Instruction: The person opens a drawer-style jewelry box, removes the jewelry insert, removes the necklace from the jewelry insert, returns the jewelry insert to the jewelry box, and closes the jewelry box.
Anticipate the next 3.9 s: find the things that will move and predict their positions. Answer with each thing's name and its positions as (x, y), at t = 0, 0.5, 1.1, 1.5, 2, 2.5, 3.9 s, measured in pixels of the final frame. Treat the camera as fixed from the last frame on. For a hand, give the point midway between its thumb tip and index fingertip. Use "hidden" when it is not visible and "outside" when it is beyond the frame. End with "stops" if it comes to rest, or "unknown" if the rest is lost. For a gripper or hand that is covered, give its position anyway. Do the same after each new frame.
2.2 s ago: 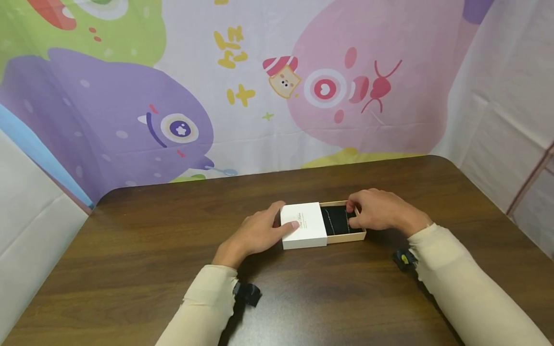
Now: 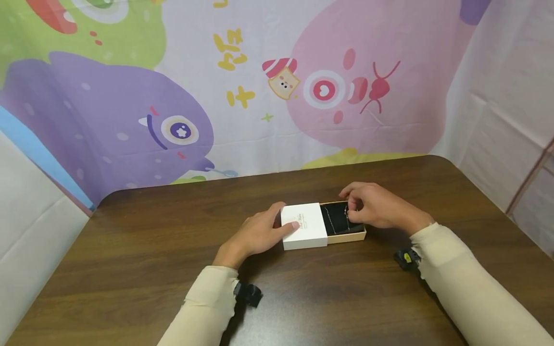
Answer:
black square jewelry insert: (342, 218) (341, 216) (341, 214) (342, 212) (339, 208) (335, 202) (323, 185)
thin silver necklace: (332, 222) (333, 221) (333, 220) (335, 219) (333, 219) (333, 217) (322, 209)
right hand: (347, 212) (347, 208) (351, 206) (352, 204) (347, 200) (343, 195) (332, 176)

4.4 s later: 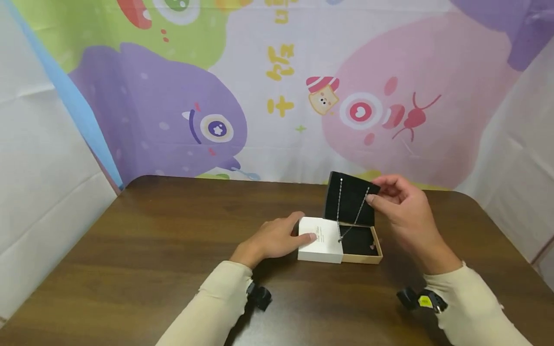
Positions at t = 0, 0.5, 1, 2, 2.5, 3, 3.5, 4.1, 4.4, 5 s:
thin silver necklace: (346, 217) (351, 222) (345, 228) (343, 229) (345, 227) (345, 229) (348, 229) (343, 231) (340, 229) (338, 226)
left hand: (305, 222) (305, 222) (306, 222) (302, 207) (320, 226) (334, 238) (339, 247) (338, 253) (335, 252) (333, 247)
right hand: (361, 191) (368, 192) (368, 199) (364, 204) (365, 202) (364, 202) (363, 203) stops

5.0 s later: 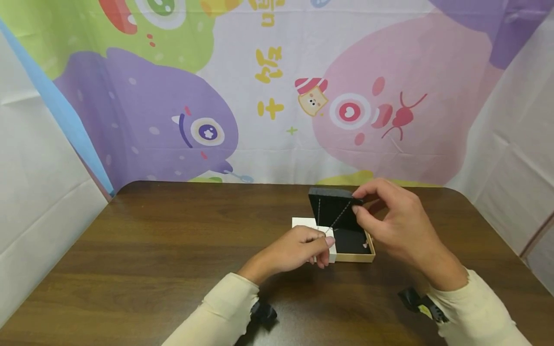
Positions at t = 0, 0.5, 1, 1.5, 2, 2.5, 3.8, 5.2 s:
black square jewelry insert: (335, 209) (337, 209) (336, 209) (337, 209) (341, 218) (343, 227) (342, 240) (345, 244)
thin silver necklace: (329, 226) (332, 225) (331, 224) (329, 215) (326, 206) (326, 209) (322, 216) (320, 213)
left hand: (325, 247) (325, 242) (326, 238) (316, 225) (312, 217) (310, 216) (308, 215) (305, 214)

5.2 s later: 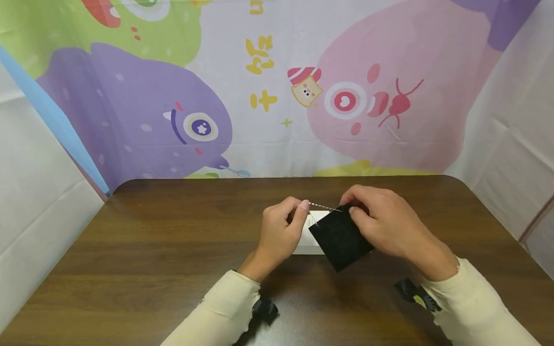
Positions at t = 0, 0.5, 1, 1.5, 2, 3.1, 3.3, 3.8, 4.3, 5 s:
black square jewelry insert: (342, 237) (344, 233) (342, 233) (340, 232) (339, 233) (335, 244) (335, 244) (336, 249) (338, 262) (340, 268)
thin silver necklace: (317, 207) (316, 204) (315, 204) (313, 202) (313, 202) (311, 214) (311, 214) (311, 217) (307, 222) (306, 223)
right hand: (340, 204) (343, 200) (343, 200) (342, 199) (342, 199) (336, 208) (335, 208) (333, 213) (326, 220) (325, 230)

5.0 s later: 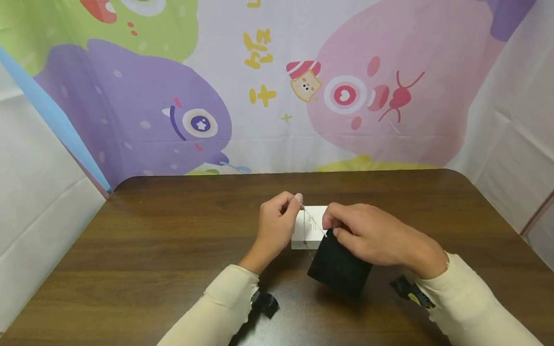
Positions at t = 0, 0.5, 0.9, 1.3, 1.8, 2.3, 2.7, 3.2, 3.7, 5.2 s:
black square jewelry insert: (340, 263) (340, 271) (339, 270) (338, 269) (337, 266) (336, 266) (336, 267) (336, 267) (332, 266) (331, 270)
thin silver necklace: (306, 219) (305, 224) (305, 224) (302, 223) (299, 223) (294, 222) (287, 219) (276, 212) (269, 207) (272, 218)
left hand: (298, 202) (297, 203) (297, 202) (297, 201) (295, 199) (289, 197) (279, 192) (268, 188) stops
right hand: (325, 226) (322, 232) (322, 232) (323, 231) (323, 229) (323, 228) (320, 230) (320, 231) (318, 230) (315, 232)

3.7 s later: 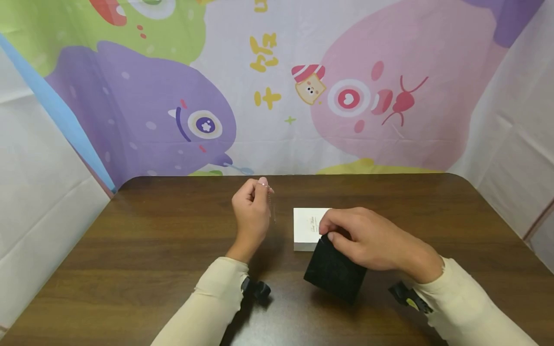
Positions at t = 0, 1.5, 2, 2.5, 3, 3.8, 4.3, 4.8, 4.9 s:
thin silver necklace: (273, 208) (275, 219) (276, 228) (276, 230) (276, 231) (281, 225) stops
left hand: (266, 185) (269, 187) (270, 191) (271, 191) (273, 194) (278, 200) stops

